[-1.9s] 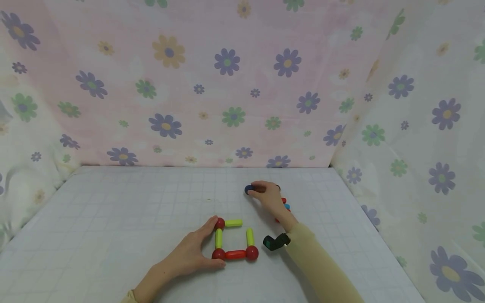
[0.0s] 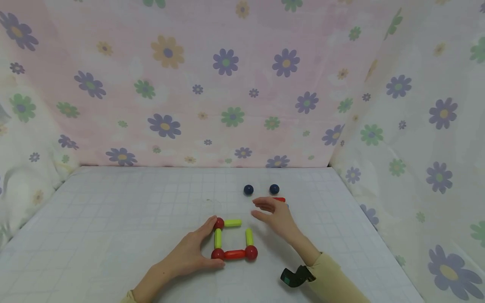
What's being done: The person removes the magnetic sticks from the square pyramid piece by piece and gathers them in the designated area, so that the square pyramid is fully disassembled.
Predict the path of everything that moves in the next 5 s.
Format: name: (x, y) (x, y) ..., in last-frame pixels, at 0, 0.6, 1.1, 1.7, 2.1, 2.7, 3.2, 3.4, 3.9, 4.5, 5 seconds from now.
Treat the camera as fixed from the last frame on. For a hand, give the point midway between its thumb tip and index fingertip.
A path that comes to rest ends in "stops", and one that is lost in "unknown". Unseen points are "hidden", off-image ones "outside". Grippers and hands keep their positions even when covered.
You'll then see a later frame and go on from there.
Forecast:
yellow-green magnetic stick: (249, 237) (249, 237) (249, 236) (249, 236) (250, 237) (257, 242) (263, 242) (264, 242) (265, 243) stops
right hand: (257, 208) (255, 230) (252, 234) (252, 235) (252, 236) (257, 243) (263, 245) (264, 245) (262, 249) stops

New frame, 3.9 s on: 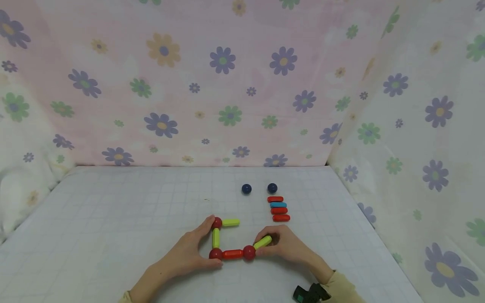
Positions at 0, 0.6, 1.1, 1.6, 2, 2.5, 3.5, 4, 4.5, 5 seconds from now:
yellow-green magnetic stick: (263, 242) (264, 245) (264, 244) (265, 245) (265, 244) (273, 230) (281, 224) (280, 227) (283, 225) (284, 223)
right hand: (261, 248) (261, 249) (260, 248) (261, 249) (262, 248) (270, 232) (284, 224) (284, 226) (287, 226) (289, 224)

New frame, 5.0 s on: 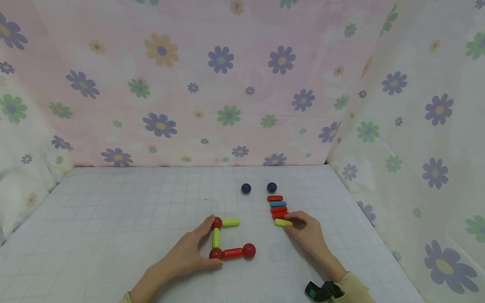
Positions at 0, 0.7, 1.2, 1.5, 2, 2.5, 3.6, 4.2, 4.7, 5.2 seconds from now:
red magnetic ball: (249, 250) (249, 250) (249, 250) (249, 250) (249, 250) (249, 250) (249, 250) (250, 249) (252, 237) (254, 225)
right hand: (289, 223) (291, 222) (291, 222) (291, 221) (266, 220) (252, 240) (247, 255) (247, 256) (250, 240) (255, 226)

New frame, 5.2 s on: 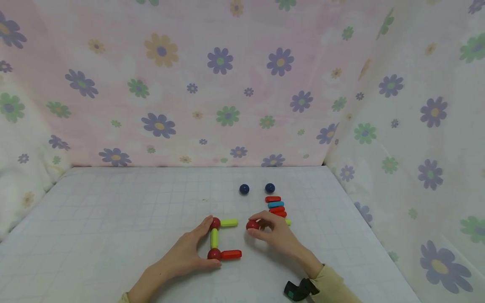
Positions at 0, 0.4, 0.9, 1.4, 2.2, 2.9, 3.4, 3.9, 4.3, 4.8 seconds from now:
red magnetic ball: (252, 226) (251, 211) (246, 195) (248, 196) stops
right hand: (253, 227) (254, 211) (248, 195) (252, 195) (253, 199) (254, 199) (248, 196) (236, 210) (232, 218) (229, 223)

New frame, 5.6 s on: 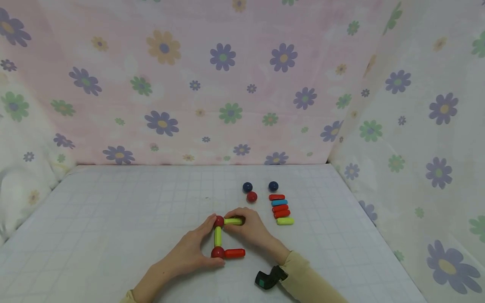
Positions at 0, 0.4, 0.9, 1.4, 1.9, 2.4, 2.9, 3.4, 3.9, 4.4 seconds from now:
yellow-green magnetic stick: (233, 221) (233, 221) (233, 222) (234, 220) (254, 221) (276, 225) (285, 224) (284, 228) stops
right hand: (228, 224) (227, 224) (227, 224) (228, 223) (248, 224) (273, 227) (284, 226) stops

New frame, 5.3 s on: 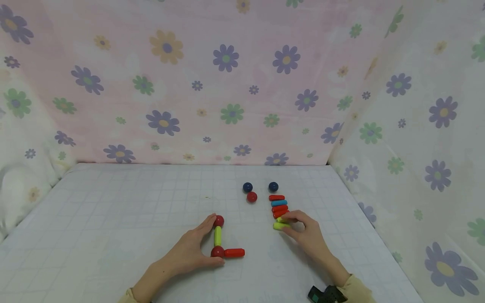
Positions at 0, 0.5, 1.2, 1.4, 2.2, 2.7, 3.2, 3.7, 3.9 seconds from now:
red magnetic stick: (235, 252) (235, 252) (235, 252) (235, 251) (235, 251) (235, 251) (235, 251) (246, 241) (256, 236)
right hand: (286, 224) (255, 222) (231, 247) (229, 250) (228, 254) (227, 255) (228, 255) (240, 245) (251, 240)

